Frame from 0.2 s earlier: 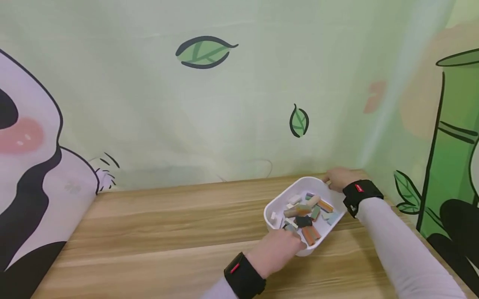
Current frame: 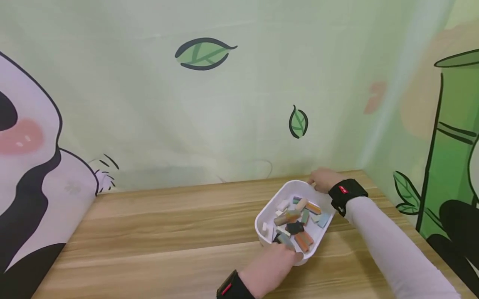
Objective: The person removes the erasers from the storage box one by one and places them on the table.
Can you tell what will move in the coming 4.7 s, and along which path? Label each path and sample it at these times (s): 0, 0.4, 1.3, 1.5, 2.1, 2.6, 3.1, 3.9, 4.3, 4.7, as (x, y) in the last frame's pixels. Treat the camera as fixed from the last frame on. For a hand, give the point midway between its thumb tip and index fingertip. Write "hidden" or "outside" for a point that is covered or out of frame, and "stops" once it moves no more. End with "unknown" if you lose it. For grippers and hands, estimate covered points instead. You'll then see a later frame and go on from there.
white plastic storage box: (296, 222) (270, 235) (248, 251) stops
gray-blue eraser: (284, 241) (269, 262) (251, 279) (251, 279) (252, 279) (252, 279) (250, 278) (249, 273) (247, 265) (277, 205)
white eraser with small dot: hidden (245, 257) (225, 284) stops
black eraser: (276, 240) (260, 263) (242, 283) stops
plain white eraser: hidden (251, 260) (232, 286) stops
orange eraser: (301, 243) (283, 257) (263, 269) stops
left hand: (287, 254) (283, 281) unknown
right hand: (304, 184) (271, 190) (235, 199) (235, 201) (250, 222) (252, 267) (248, 272) (246, 268) (246, 260) (273, 209)

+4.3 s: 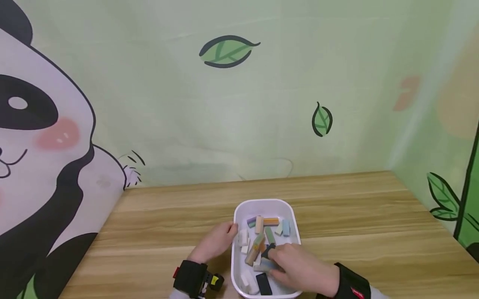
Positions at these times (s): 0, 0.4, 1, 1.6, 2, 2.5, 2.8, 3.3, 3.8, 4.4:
gray-blue eraser: (268, 264) (299, 205) (358, 199) (363, 202) stops
right hand: (266, 258) (294, 209) (346, 200) (353, 202) (354, 202) (361, 192) (342, 172) (261, 198) (243, 261) (248, 273)

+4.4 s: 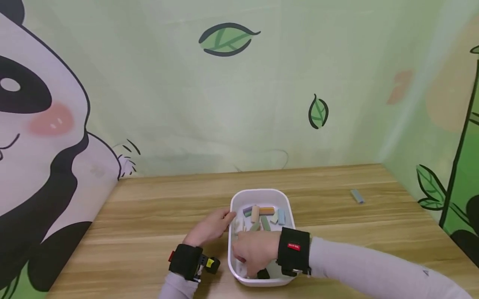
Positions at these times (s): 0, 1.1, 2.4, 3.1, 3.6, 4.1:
white eraser with small dot: hidden (333, 203) (331, 214) stops
right hand: (245, 260) (324, 204) (324, 203) (268, 224) (252, 253) (249, 260)

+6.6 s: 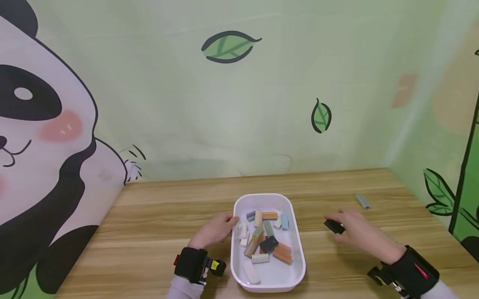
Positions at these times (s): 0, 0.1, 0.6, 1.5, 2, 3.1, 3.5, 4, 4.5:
black eraser: (335, 226) (342, 229) (364, 230) (369, 230) stops
right hand: (319, 220) (326, 223) (349, 224) (355, 225) (354, 225) (252, 263) (247, 266) (256, 264) (254, 262)

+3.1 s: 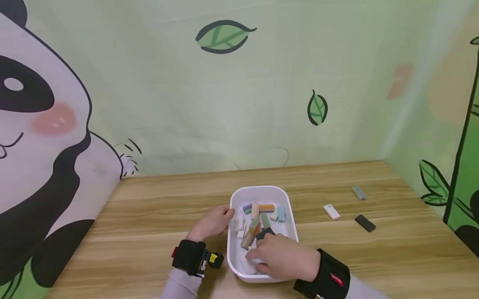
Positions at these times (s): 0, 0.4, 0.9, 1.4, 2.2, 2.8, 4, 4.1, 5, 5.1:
plain white eraser: (248, 265) (248, 265) (254, 262) (256, 260) (265, 242) (304, 213) (309, 220) (310, 219) (315, 222) (315, 222)
right hand: (248, 255) (243, 258) (252, 256) (250, 255) (262, 237) (297, 209) (300, 211) (296, 208) (269, 235) (268, 236)

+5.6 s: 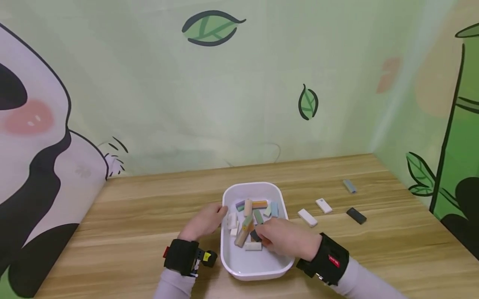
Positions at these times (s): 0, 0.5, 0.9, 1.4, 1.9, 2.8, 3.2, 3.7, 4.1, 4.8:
orange eraser: (266, 243) (266, 245) (267, 247) (275, 226) (323, 183) (343, 197) (343, 199) stops
left hand: (227, 207) (227, 206) (226, 206) (226, 206) (226, 206) (226, 207) (227, 206) (227, 207) (224, 215) (223, 216)
right hand: (261, 236) (261, 240) (263, 241) (264, 223) (310, 186) (330, 194) (330, 192) (320, 180) (295, 188) (255, 228)

